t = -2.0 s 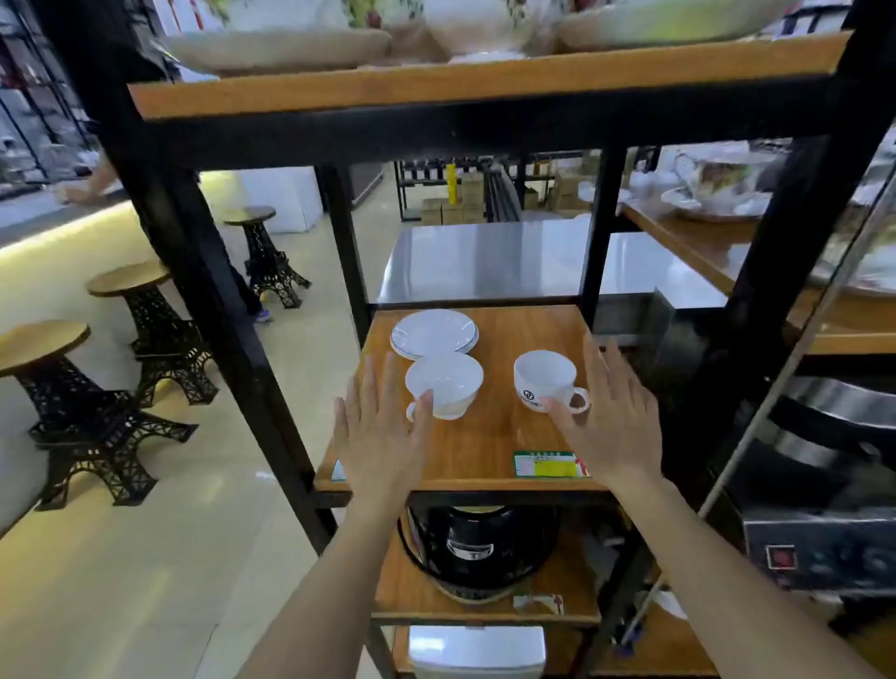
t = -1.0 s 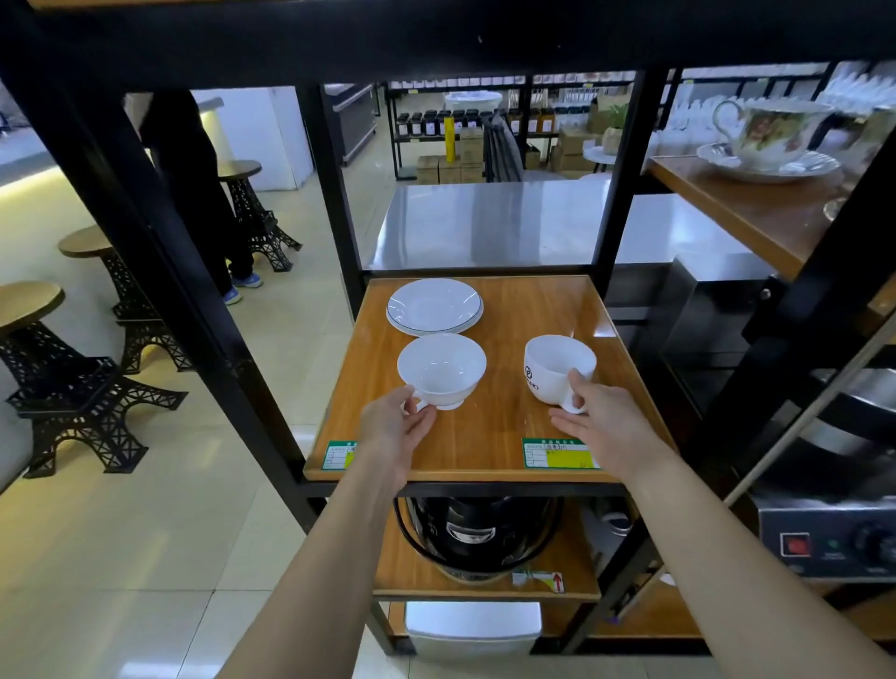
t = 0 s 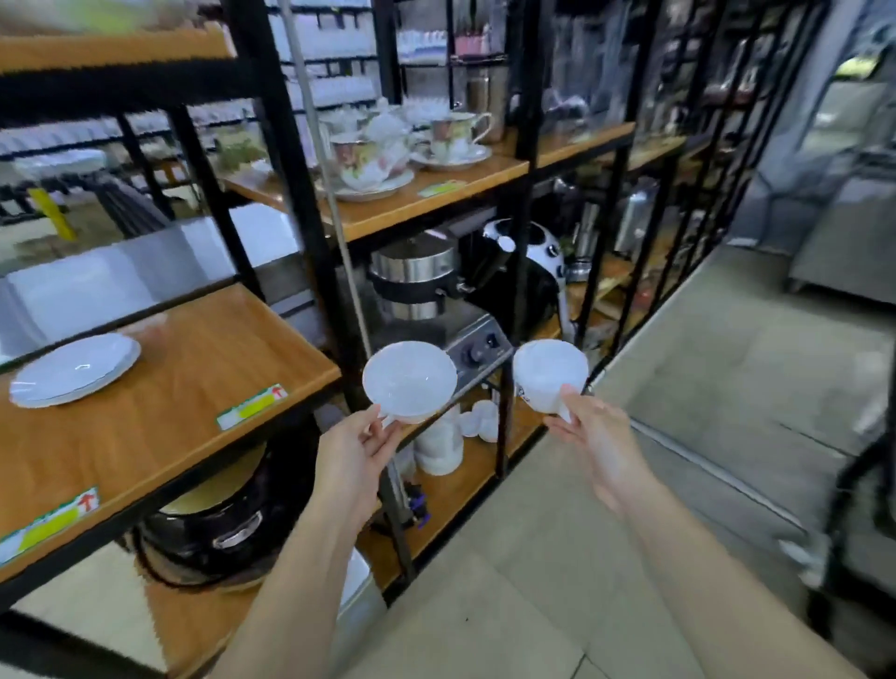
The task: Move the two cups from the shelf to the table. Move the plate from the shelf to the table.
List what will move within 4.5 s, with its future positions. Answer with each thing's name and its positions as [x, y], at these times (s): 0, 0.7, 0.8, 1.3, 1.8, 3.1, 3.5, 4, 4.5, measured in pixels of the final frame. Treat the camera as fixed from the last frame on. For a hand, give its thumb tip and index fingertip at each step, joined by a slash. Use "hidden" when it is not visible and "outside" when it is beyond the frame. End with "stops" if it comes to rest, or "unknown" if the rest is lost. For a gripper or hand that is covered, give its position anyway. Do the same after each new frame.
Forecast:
wide white teacup: [409, 381] outside outside outside outside outside stops
small white cup with black logo: [549, 374] outside outside outside outside outside stops
left hand: [381, 409]/[392, 405] outside outside outside outside outside [825, 414]/[734, 374] [422, 472]/[337, 446] [172, 418]/[98, 425]
right hand: [561, 386]/[558, 406] outside outside outside outside outside outside [483, 440]/[481, 344] [218, 394]/[229, 320]

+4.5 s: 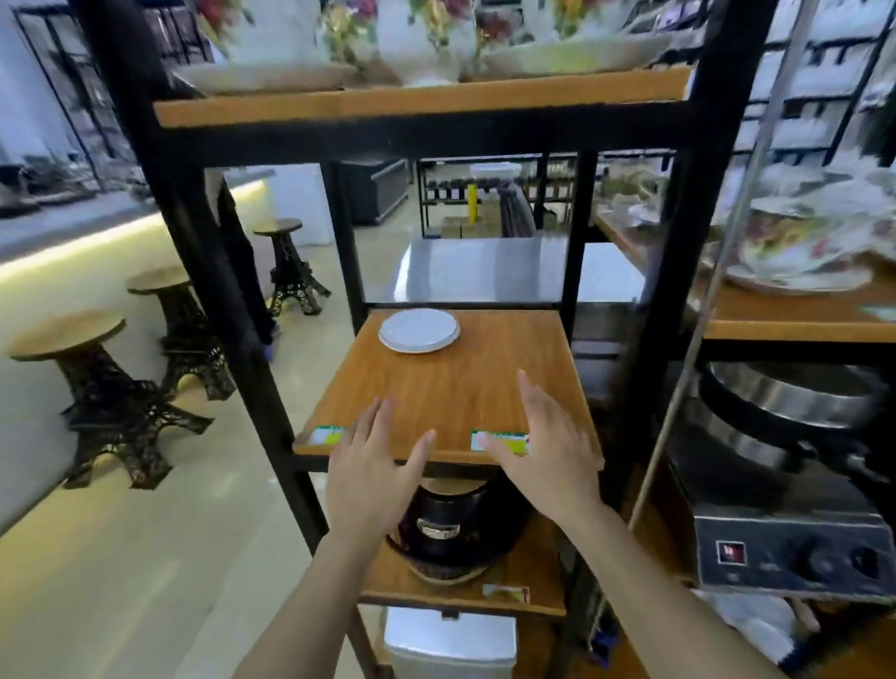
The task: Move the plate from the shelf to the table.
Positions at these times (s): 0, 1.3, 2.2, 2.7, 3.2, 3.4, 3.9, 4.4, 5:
white saucer with dark rim: [419, 328] [423, 335] [461, 428] outside hidden hidden hidden hidden hidden
plain white saucer: [419, 335] [422, 340] [460, 434] outside hidden hidden hidden hidden hidden
left hand: [434, 429]/[394, 394] [399, 324]/[385, 334] [438, 422]/[413, 415] [686, 645]/[639, 589] unknown
right hand: [477, 428]/[525, 362] [434, 340]/[460, 334] [488, 429]/[512, 410] outside unknown

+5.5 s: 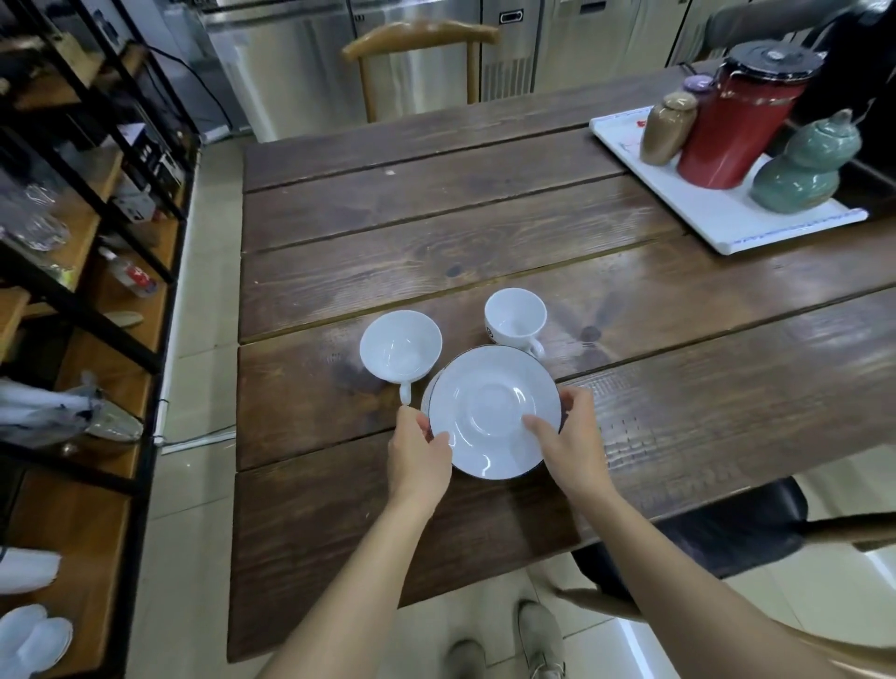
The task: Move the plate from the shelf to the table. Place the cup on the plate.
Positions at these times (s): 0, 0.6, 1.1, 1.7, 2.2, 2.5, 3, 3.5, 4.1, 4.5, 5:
small white cup with black logo: [515, 318] [515, 318] [515, 318] [515, 318] [528, 305] [585, 317] [629, 360] stops
white saucer with dark rim: [494, 412] [628, 383] [619, 376] stops
left hand: [440, 432]/[435, 429] [578, 397]/[576, 384] [581, 394]/[598, 383] [514, 346]/[465, 289] [540, 334]/[511, 290] [597, 348]/[562, 301] [639, 393]/[603, 340] [628, 387]/[595, 331] [457, 350]/[413, 305] [398, 369]/[351, 321] [410, 373]/[383, 324]
right hand: [527, 413]/[548, 394] [668, 380]/[682, 372] [648, 379]/[666, 369] [559, 339]/[551, 285] [541, 337]/[534, 293] [593, 342]/[590, 296] [656, 386]/[639, 340] [683, 377]/[661, 341] [499, 354]/[496, 289] [423, 375]/[425, 311] [419, 379]/[427, 322]

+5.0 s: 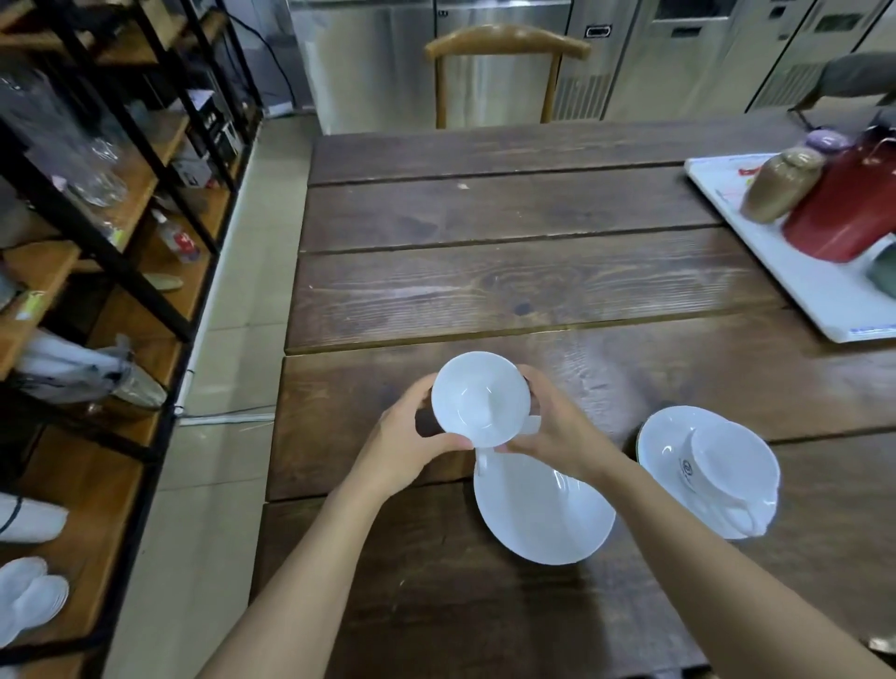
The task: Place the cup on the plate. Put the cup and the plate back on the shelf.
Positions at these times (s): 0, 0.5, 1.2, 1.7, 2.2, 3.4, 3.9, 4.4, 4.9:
wide white teacup: [480, 399] [548, 458] [548, 473] [547, 471] [527, 494] hidden hidden hidden hidden
plain white saucer: [543, 496] [543, 496] [543, 496] [546, 495] [530, 523] hidden hidden hidden hidden
left hand: [473, 432]/[448, 368] [546, 498]/[509, 427] [552, 504]/[506, 443] [520, 471]/[494, 468] [491, 504]/[465, 491] unknown
right hand: [484, 444]/[497, 374] [556, 506]/[558, 424] [599, 496]/[569, 437] [573, 461]/[575, 454] [559, 489]/[562, 475] unknown

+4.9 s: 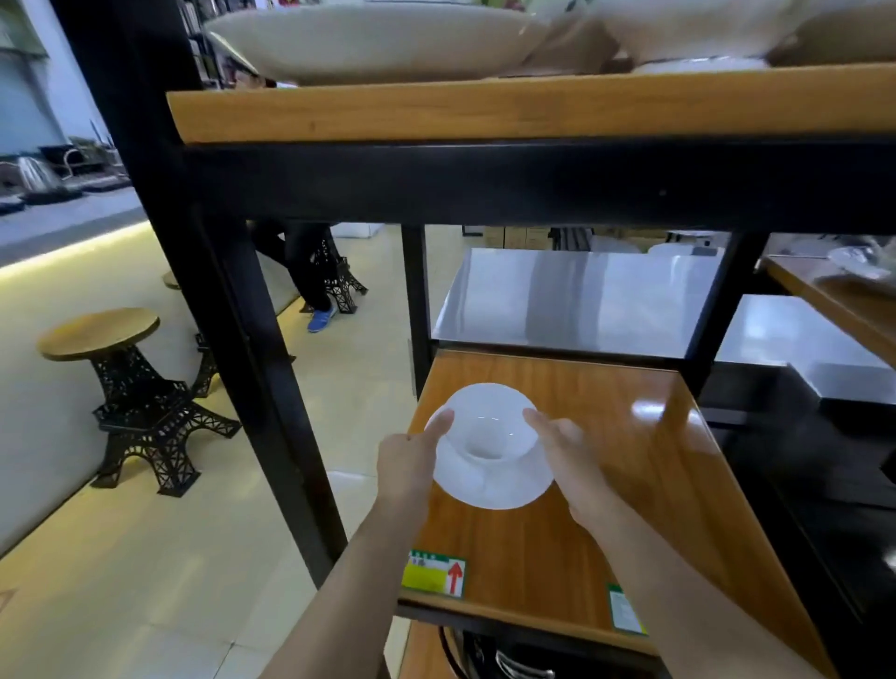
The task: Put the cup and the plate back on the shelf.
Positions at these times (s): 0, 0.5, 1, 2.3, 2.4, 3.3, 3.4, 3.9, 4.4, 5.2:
wide white teacup: [490, 424] [472, 416] [469, 417] hidden hidden hidden hidden hidden hidden hidden
plain white saucer: [491, 452] [474, 441] [472, 443] hidden hidden hidden hidden hidden hidden hidden
left hand: [451, 406]/[437, 444] [437, 403]/[430, 433] [431, 400]/[427, 441] unknown
right hand: [526, 408]/[525, 427] [503, 401]/[506, 418] [501, 396]/[508, 424] unknown

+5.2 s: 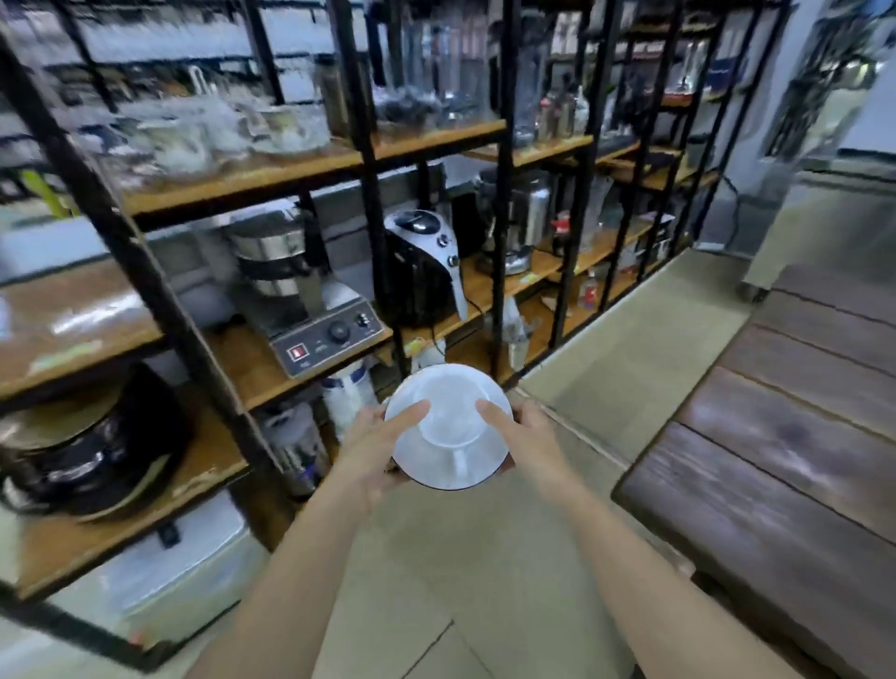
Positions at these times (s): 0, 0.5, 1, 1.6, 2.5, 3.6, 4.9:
small white cup with black logo: [452, 412] [124, 414] [21, 342] [20, 289] [50, 293] [33, 286] [33, 286]
white saucer with dark rim: [449, 430] [126, 437] [25, 358] [16, 302] [45, 303] stops
left hand: [432, 397]/[413, 403] [71, 415]/[81, 433] outside outside [16, 281]/[16, 310] outside/[13, 284] outside
right hand: [474, 400]/[484, 417] [140, 392]/[173, 395] [36, 320]/[69, 326] [32, 271]/[65, 284] [62, 275]/[87, 295] [47, 265]/[45, 268] outside

